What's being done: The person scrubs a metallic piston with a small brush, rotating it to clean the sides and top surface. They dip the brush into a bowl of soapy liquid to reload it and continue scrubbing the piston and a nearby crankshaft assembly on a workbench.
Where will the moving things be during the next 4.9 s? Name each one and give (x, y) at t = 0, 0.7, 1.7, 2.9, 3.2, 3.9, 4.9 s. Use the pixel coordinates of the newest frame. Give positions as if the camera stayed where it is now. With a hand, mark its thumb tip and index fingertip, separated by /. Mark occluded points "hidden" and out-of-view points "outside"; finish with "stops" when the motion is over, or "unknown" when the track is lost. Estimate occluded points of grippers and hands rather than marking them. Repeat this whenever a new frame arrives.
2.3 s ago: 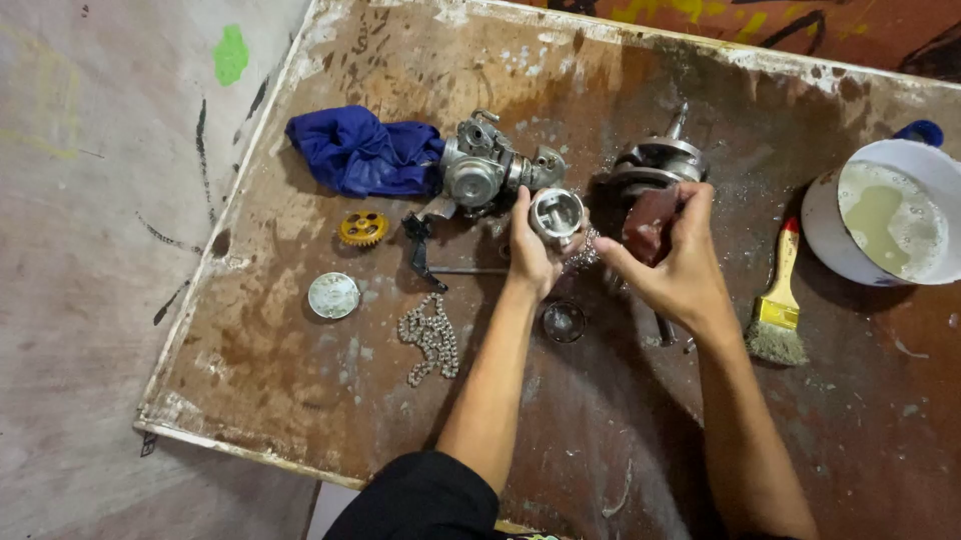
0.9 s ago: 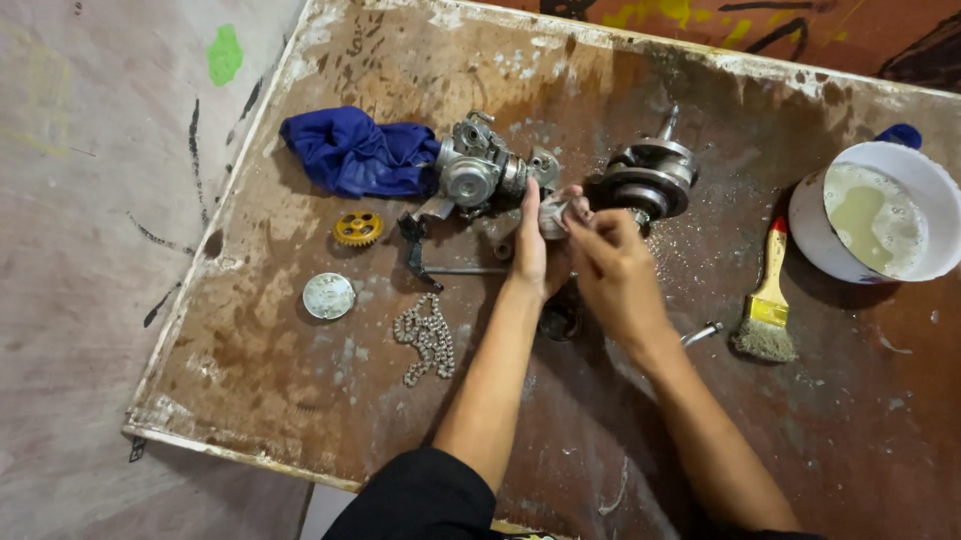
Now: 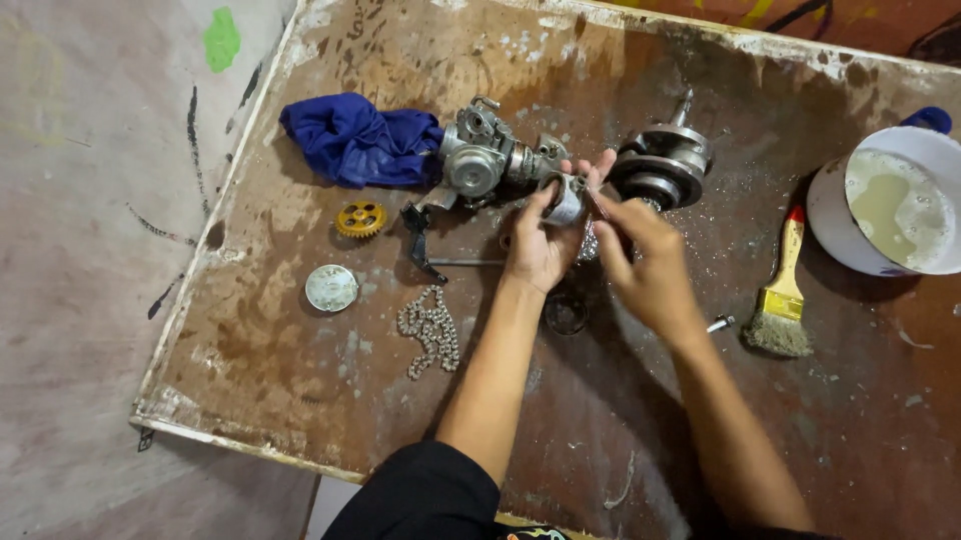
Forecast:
silver metal piston: (565, 199) (562, 204) (576, 214) (598, 199) (599, 203) (598, 216) (571, 224)
reddish-brown piece of sandpaper: (593, 197) (646, 178) (607, 226) (628, 216) (626, 215) (626, 204) (579, 237)
left hand: (550, 186)/(568, 167) (541, 191)/(562, 176) (549, 195)/(592, 196) (603, 207)/(609, 183) (603, 210)/(615, 201) (579, 198)/(602, 199) (551, 191)/(584, 220)
right hand: (600, 228)/(596, 193) (653, 199)/(641, 183) (590, 214)/(600, 230) (611, 205)/(627, 220) (608, 203)/(635, 211) (641, 188)/(648, 207) (576, 228)/(595, 250)

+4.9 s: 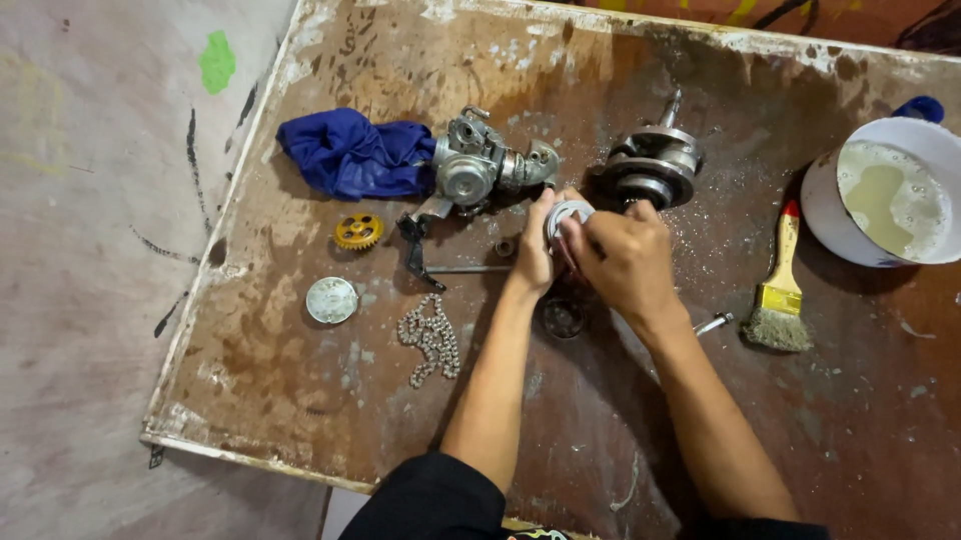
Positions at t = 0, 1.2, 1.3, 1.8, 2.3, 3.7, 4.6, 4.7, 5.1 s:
silver metal piston: (566, 222) (570, 233) (562, 225) (562, 223) (560, 229) (550, 222) (559, 206) stops
reddish-brown piece of sandpaper: (574, 234) (589, 232) hidden hidden hidden (571, 224) (593, 204) stops
left hand: (544, 190)/(579, 217) (545, 199)/(579, 222) (543, 199)/(575, 229) (550, 209)/(570, 224) (538, 222)/(573, 223) (524, 190)/(558, 196) (541, 181)/(558, 175) (543, 186)/(554, 175) (555, 192)/(554, 174)
right hand: (570, 225)/(591, 246) (595, 196)/(605, 227) (571, 225)/(589, 249) (571, 217)/(582, 247) (578, 218)/(593, 253) (565, 244)/(576, 200) (595, 213)/(590, 207) (591, 210)/(590, 207) (588, 206)/(589, 204)

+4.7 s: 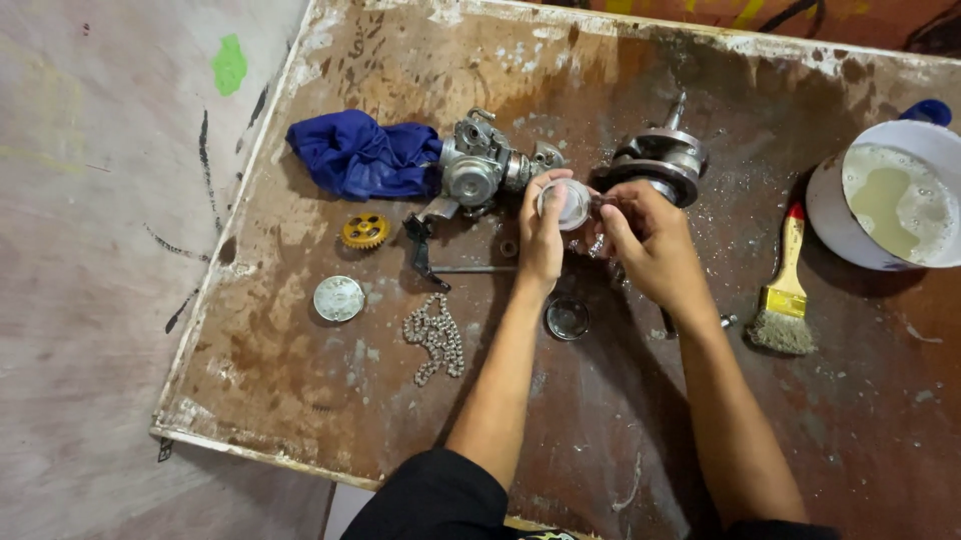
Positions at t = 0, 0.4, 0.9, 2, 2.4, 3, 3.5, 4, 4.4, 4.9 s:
silver metal piston: (568, 204) (571, 203) (572, 204) (575, 207) (580, 210) (582, 210) (585, 219) (587, 223) (594, 232) (587, 220)
reddish-brown piece of sandpaper: (604, 204) (603, 205) (611, 212) stops
left hand: (556, 185)/(567, 174) (568, 191)/(567, 173) (576, 198)/(578, 183) (579, 200)/(586, 190) (581, 199)/(590, 194) (574, 195)/(588, 196) (573, 202)/(594, 200) (561, 199)/(598, 203) (571, 203)/(606, 223) (563, 198)/(599, 201)
right hand: (605, 210)/(603, 206) (601, 205)/(602, 204) (600, 206)/(609, 209) (601, 208)/(611, 206) (603, 212)/(614, 209) (600, 217)/(607, 213) (598, 209)/(609, 205) (605, 216)/(615, 211) (639, 180)/(650, 188) (604, 210)/(616, 203)

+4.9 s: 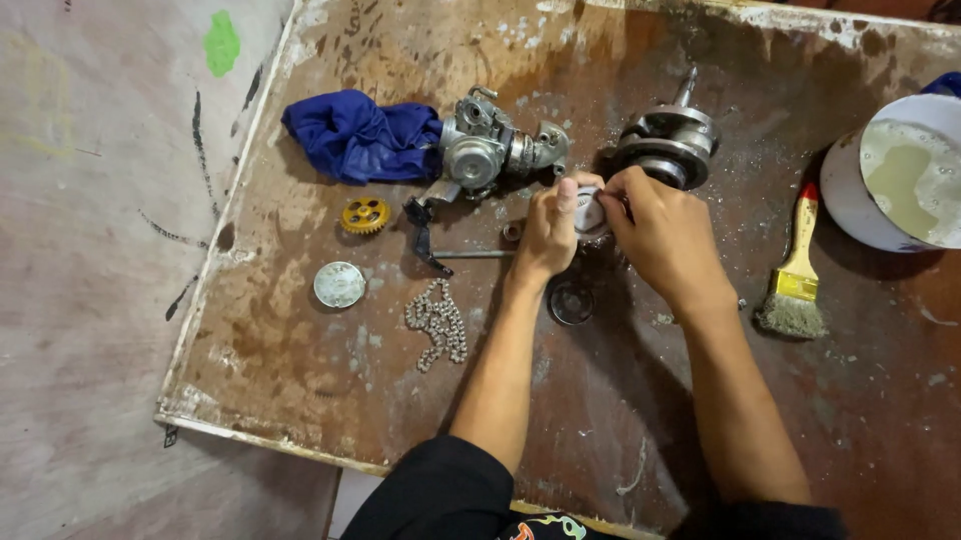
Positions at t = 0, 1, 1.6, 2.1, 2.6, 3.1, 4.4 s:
silver metal piston: (589, 208) (582, 203) (593, 203) (588, 199) (596, 205) (598, 201) (608, 221)
reddish-brown piece of sandpaper: (617, 202) (616, 212) (644, 208) (643, 209) (635, 223) (626, 217) (643, 212)
left hand: (563, 186)/(601, 189) (550, 181)/(588, 183) (558, 180)/(593, 174) (557, 182)/(590, 167) (572, 183)/(598, 172) (591, 193)/(603, 185) (588, 200)/(603, 188)
right hand: (605, 198)/(618, 190) (604, 211)/(616, 206) (625, 205)/(634, 194) (614, 208)/(627, 194) (621, 222)/(622, 207) (607, 219)/(611, 209) (638, 204)/(639, 192)

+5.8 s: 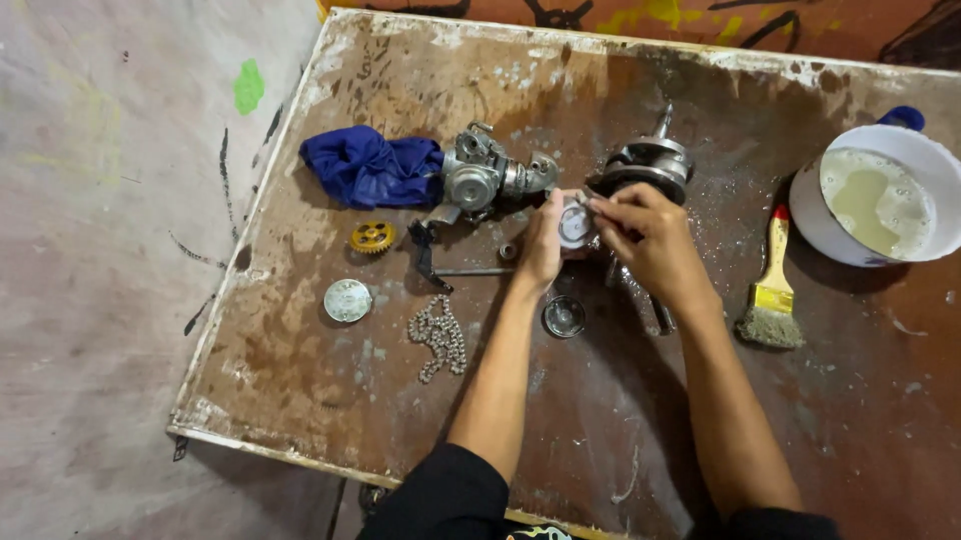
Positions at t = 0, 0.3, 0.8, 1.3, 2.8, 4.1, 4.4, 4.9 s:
reddish-brown piece of sandpaper: (595, 202) (586, 207) (572, 211) (581, 218) (582, 206) (578, 214) hidden hidden
left hand: (554, 191)/(593, 205) (547, 194)/(581, 197) (541, 195)/(573, 200) (538, 194)/(577, 204) (546, 192)/(585, 208) (533, 183)/(583, 189) (547, 193)/(586, 204) (559, 186)/(584, 193)
right hand: (599, 224)/(592, 202) (582, 234)/(571, 204) (573, 241)/(560, 212) (578, 236)/(564, 212) (585, 232)/(572, 201) (580, 238)/(568, 204) (587, 233)/(588, 193) (599, 217)/(601, 177)

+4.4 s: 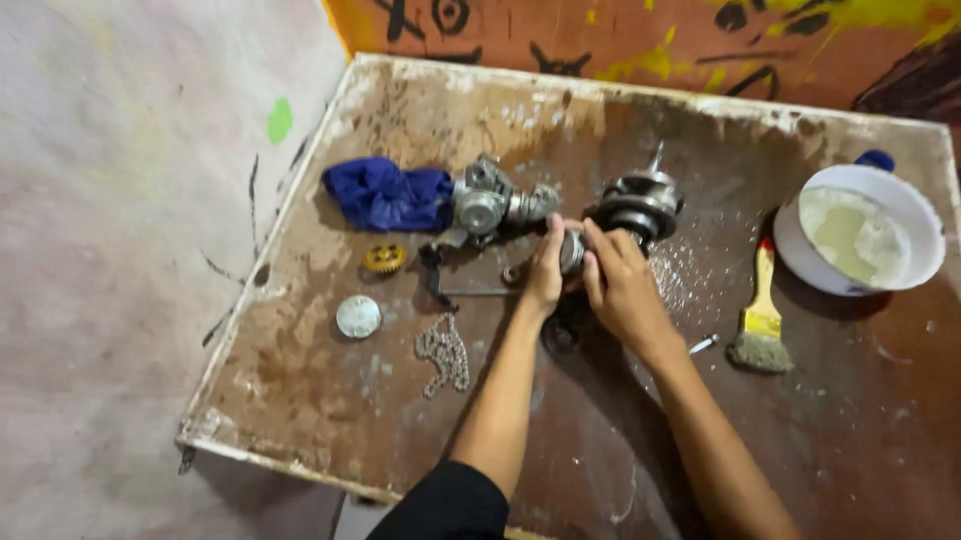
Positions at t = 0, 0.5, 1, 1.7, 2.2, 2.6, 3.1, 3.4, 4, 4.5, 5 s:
silver metal piston: (572, 251) (578, 235) (572, 228) (621, 204) (589, 167) (600, 200) (605, 201) (598, 195) (606, 199) (623, 198) (626, 207)
reddish-brown piece of sandpaper: hidden hidden hidden (661, 183) (655, 218) (630, 206) (618, 220) (674, 191) (653, 202) (657, 195) (655, 212)
left hand: (550, 221)/(587, 233) (562, 216)/(584, 222) (552, 209)/(578, 210) (588, 159)/(621, 172) (555, 135)/(613, 164) (570, 156)/(618, 205) (583, 166)/(622, 207) (573, 159)/(625, 201) (582, 170)/(618, 180) (597, 168)/(610, 209) (610, 171)/(606, 214)
right hand: (588, 257)/(588, 220) (598, 243)/(600, 207) (596, 241)/(598, 207) (668, 196)/(646, 174) (647, 218)/(652, 198) (653, 214)/(658, 211) (643, 233)/(628, 219) (665, 186)/(671, 176) (643, 196)/(657, 197) (642, 174)/(652, 183) (642, 194)/(642, 190)

